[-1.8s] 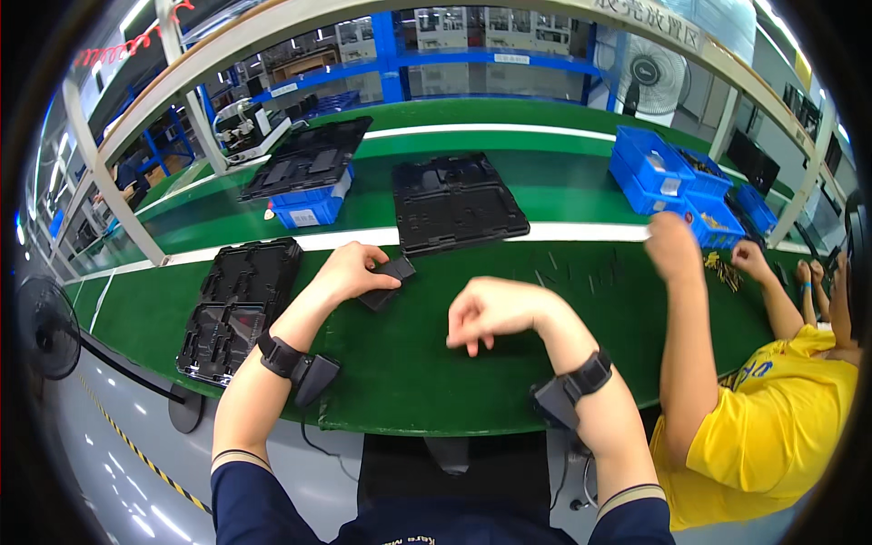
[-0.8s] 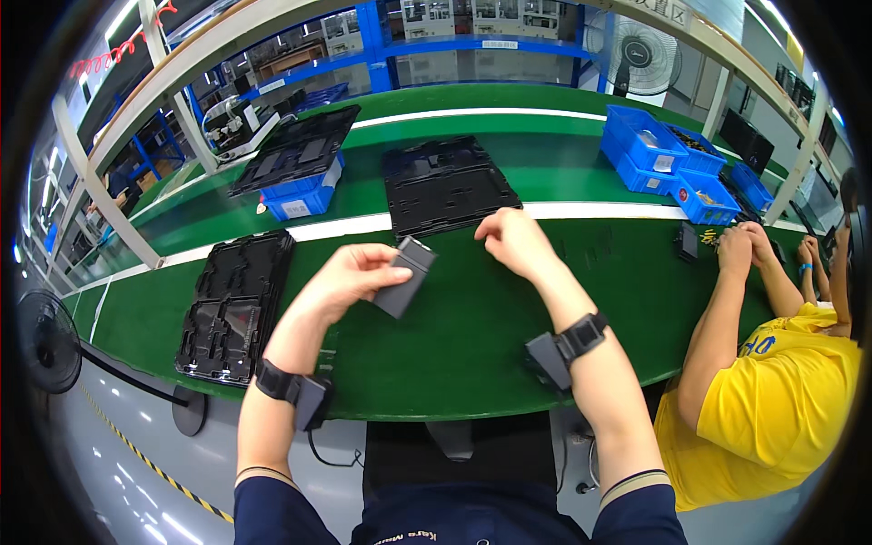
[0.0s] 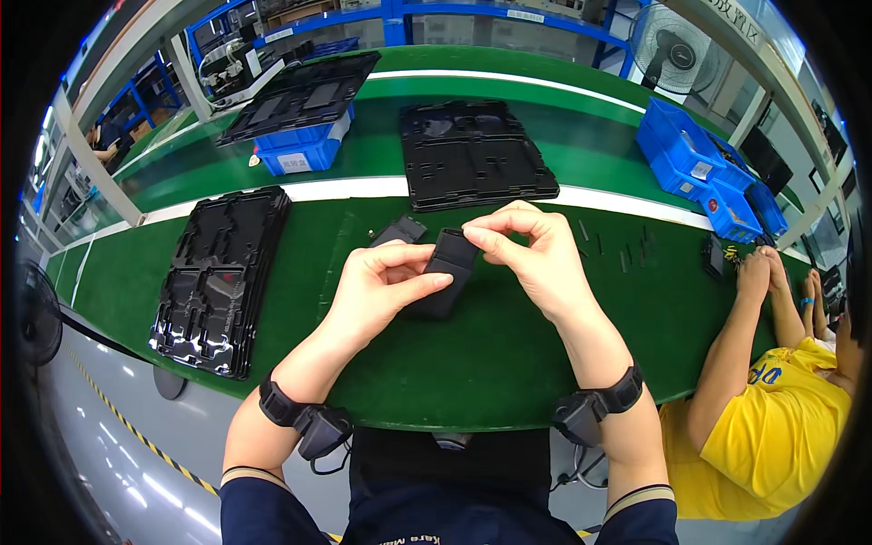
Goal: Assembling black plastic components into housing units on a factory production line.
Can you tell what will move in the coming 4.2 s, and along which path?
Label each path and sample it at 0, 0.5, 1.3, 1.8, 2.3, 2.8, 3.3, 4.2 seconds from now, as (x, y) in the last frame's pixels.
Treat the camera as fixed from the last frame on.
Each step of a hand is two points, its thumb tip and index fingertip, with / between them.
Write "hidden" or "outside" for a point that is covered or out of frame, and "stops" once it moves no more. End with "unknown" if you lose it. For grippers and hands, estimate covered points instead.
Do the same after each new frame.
black rectangular plastic housing: (444, 272) (443, 286) (426, 308) (431, 251) (432, 272) (440, 293) (207, 224) (202, 237)
left hand: (446, 282)/(449, 254) (445, 290)/(448, 257) (431, 311)/(437, 287) (427, 291)/(436, 229) (432, 297)/(435, 245) (418, 278)/(422, 260) (224, 217)/(219, 207) (399, 239)/(379, 213)
right hand: (473, 237)/(471, 230) (466, 244)/(469, 251) (458, 284)/(451, 276) (461, 247)/(470, 214) (457, 261)/(458, 238) (455, 285)/(456, 269) (472, 257)/(465, 222) (501, 231)/(506, 233)

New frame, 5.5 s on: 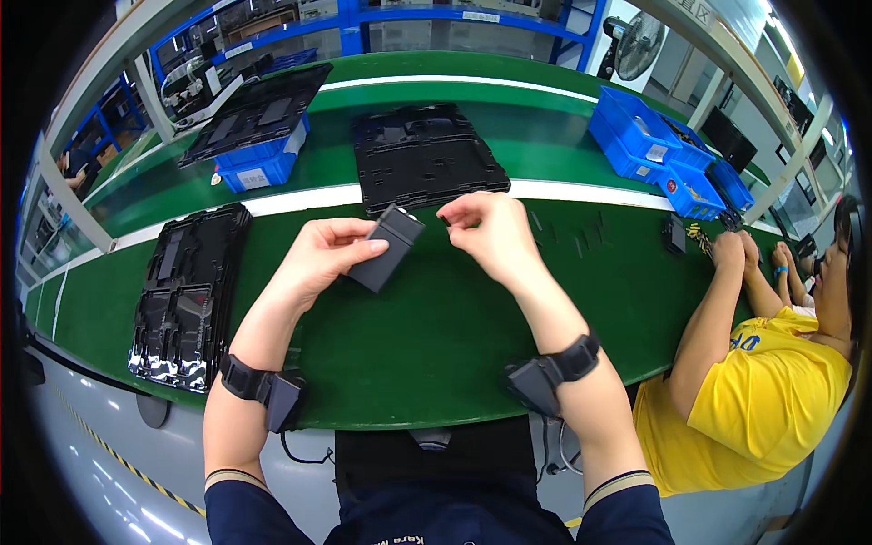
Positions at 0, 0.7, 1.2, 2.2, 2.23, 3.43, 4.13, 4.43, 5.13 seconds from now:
black rectangular plastic housing: (386, 248) (395, 253) (394, 252) (397, 260) (398, 260) (391, 248) (392, 269) (400, 276) (198, 247)
left hand: (385, 246)/(388, 234) (392, 258)/(395, 235) (393, 255)/(395, 236) (398, 255)/(400, 234) (398, 257)/(400, 236) (392, 259)/(386, 205) (390, 267)/(391, 240) (392, 258)/(394, 252) (198, 242)/(193, 236)
right hand: (456, 234)/(443, 214) (423, 214)/(419, 213) (425, 206)/(422, 202) (422, 208)/(420, 214) (422, 210)/(418, 218) (415, 243)/(419, 211) (407, 260)/(408, 243) (423, 268)/(425, 252) (411, 260)/(409, 236)

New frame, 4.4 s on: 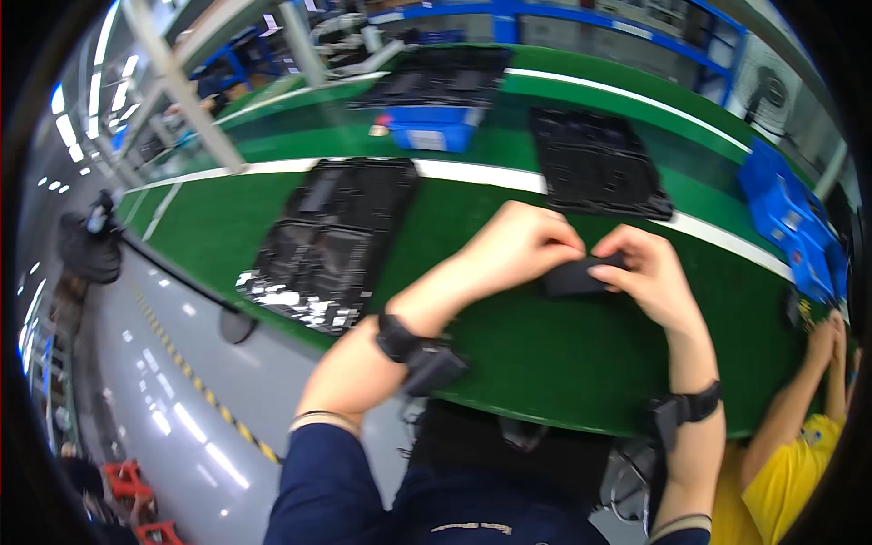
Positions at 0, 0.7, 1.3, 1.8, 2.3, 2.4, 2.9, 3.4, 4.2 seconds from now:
black rectangular plastic housing: (582, 275) (353, 190) (363, 194) stops
black rectangular plastic housing: (543, 234) (543, 234) (548, 231) (544, 246) (587, 239) (593, 239) (611, 249) (607, 250) (600, 261)
left hand: (569, 256)/(570, 250) (351, 186)/(346, 180) (525, 241)/(499, 210) (538, 250)/(529, 239) (571, 245)/(570, 230) (572, 247)/(572, 231) (578, 259)/(577, 239) (583, 256)/(581, 239) (580, 266)/(581, 247)
right hand: (594, 273)/(599, 259) (583, 262)/(585, 239) (674, 245)/(668, 237) (649, 243)/(645, 242) (638, 222)/(633, 203) (627, 227)/(624, 203) (624, 220)/(615, 221) (622, 217)/(612, 221) (612, 242)/(607, 246)

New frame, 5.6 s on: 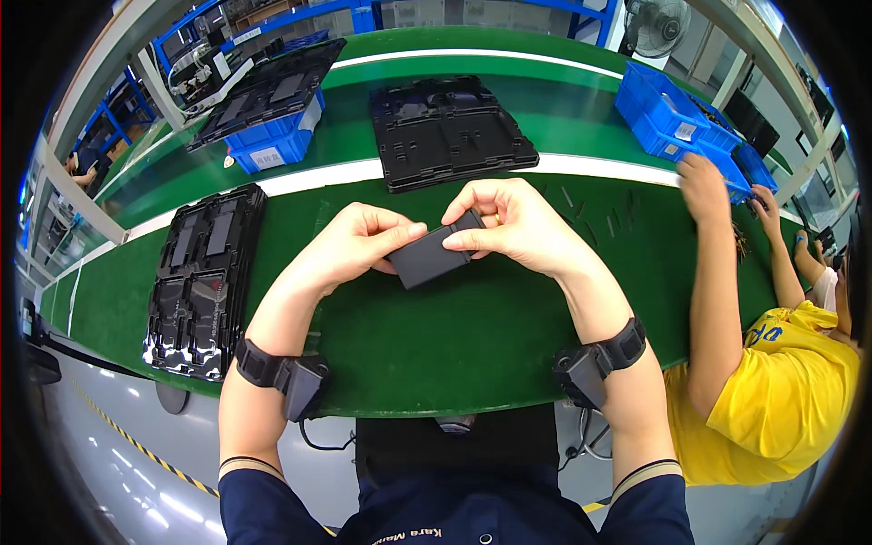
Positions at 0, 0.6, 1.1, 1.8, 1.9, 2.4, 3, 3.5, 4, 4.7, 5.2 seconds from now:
black rectangular plastic housing: (436, 252) (438, 260) (443, 219) (166, 301) (154, 315) (167, 320) stops
stack of black plastic housings: hidden hidden hidden hidden hidden hidden hidden (685, 208) (666, 191) (644, 262) (388, 228)
left hand: (423, 233)/(425, 232) (433, 258)/(432, 242) (437, 231)/(437, 215) (168, 300)/(160, 277) (158, 318)/(148, 302) (165, 332)/(160, 315) (346, 287)/(353, 243) (467, 250)/(473, 222) (431, 265)/(437, 245) (435, 274)/(444, 251) (355, 199)/(355, 178)
right hand: (451, 243)/(451, 225) (455, 207)/(460, 190) (451, 208)/(454, 209) (455, 222)/(461, 209) (440, 230)/(446, 219) (461, 231)/(466, 222) (523, 215)/(513, 200) (574, 148)/(571, 139) (643, 193)/(674, 203) (631, 280)/(659, 269) (391, 258)/(424, 217)

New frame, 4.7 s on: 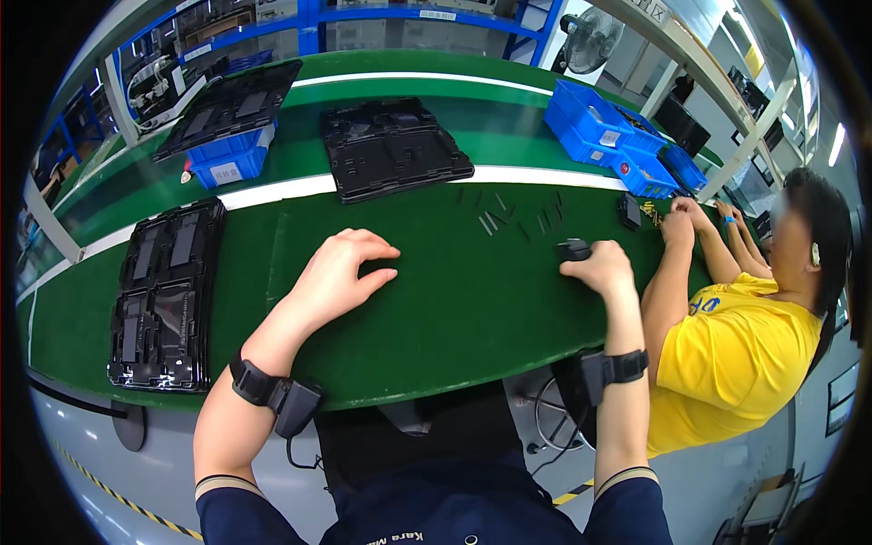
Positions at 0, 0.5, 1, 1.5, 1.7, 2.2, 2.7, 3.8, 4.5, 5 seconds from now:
black rectangular plastic housing: hidden hidden hidden hidden hidden hidden (381, 245) (383, 213) (387, 249) (390, 261)
stack of black plastic housings: (575, 252) (347, 232) (372, 241) stops
stack of black plastic housings: (629, 210) (629, 210) (629, 210) (627, 202) (624, 207) (519, 269) (457, 281) stops
left hand: (387, 275)/(394, 254) (314, 208)/(313, 189) (324, 215)/(327, 194) (336, 236)/(337, 214) (339, 232)/(340, 211) (343, 229)/(344, 209) (396, 255)/(390, 231) (383, 210)/(380, 197) (384, 250)/(385, 229) (388, 258)/(390, 242)
right hand: (564, 271)/(591, 260) (344, 265)/(372, 227) (593, 186)/(619, 187) (616, 207)/(637, 211) (612, 216)/(632, 216) (518, 287)/(536, 253) (466, 266)/(491, 224) (425, 181)/(415, 165) (414, 210)/(411, 217) (410, 228)/(401, 222)

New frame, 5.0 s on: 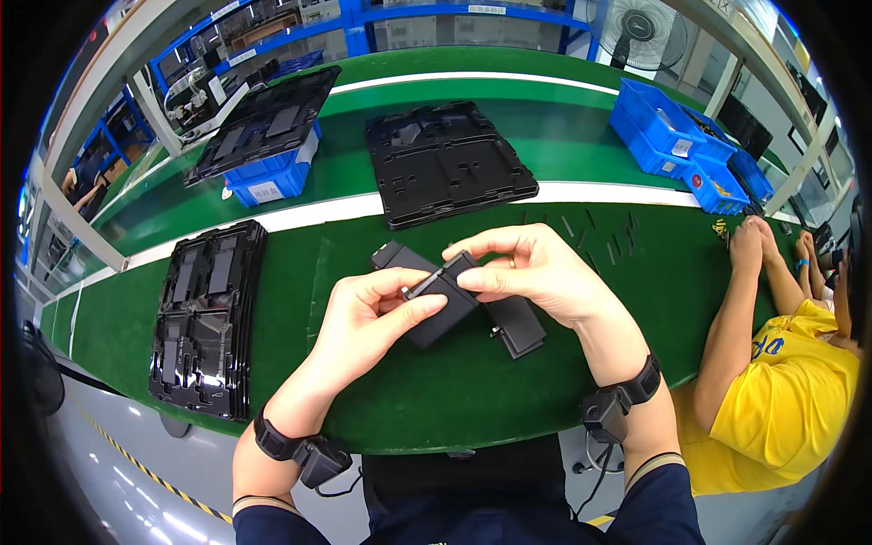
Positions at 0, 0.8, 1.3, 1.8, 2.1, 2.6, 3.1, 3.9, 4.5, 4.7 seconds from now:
black rectangular plastic housing: (443, 300) (443, 307) (442, 299) (447, 301) (447, 297) (445, 299) (402, 348) (205, 360) stops
left hand: (439, 304)/(443, 283) (425, 288)/(429, 281) (423, 304)/(425, 251) (430, 295)/(435, 290) (430, 294)/(435, 286) (420, 281)/(428, 282) (399, 349)/(399, 301) (202, 373)/(189, 346) (308, 217)/(312, 192) (376, 222)/(372, 194)
right hand: (465, 273)/(455, 261) (461, 304)/(452, 274) (466, 299)/(461, 272) (464, 308)/(458, 275) (462, 307)/(464, 276) (464, 306)/(459, 286) (447, 324)/(435, 294) (453, 265)/(451, 253) (543, 179)/(546, 162) (538, 188)/(550, 168)

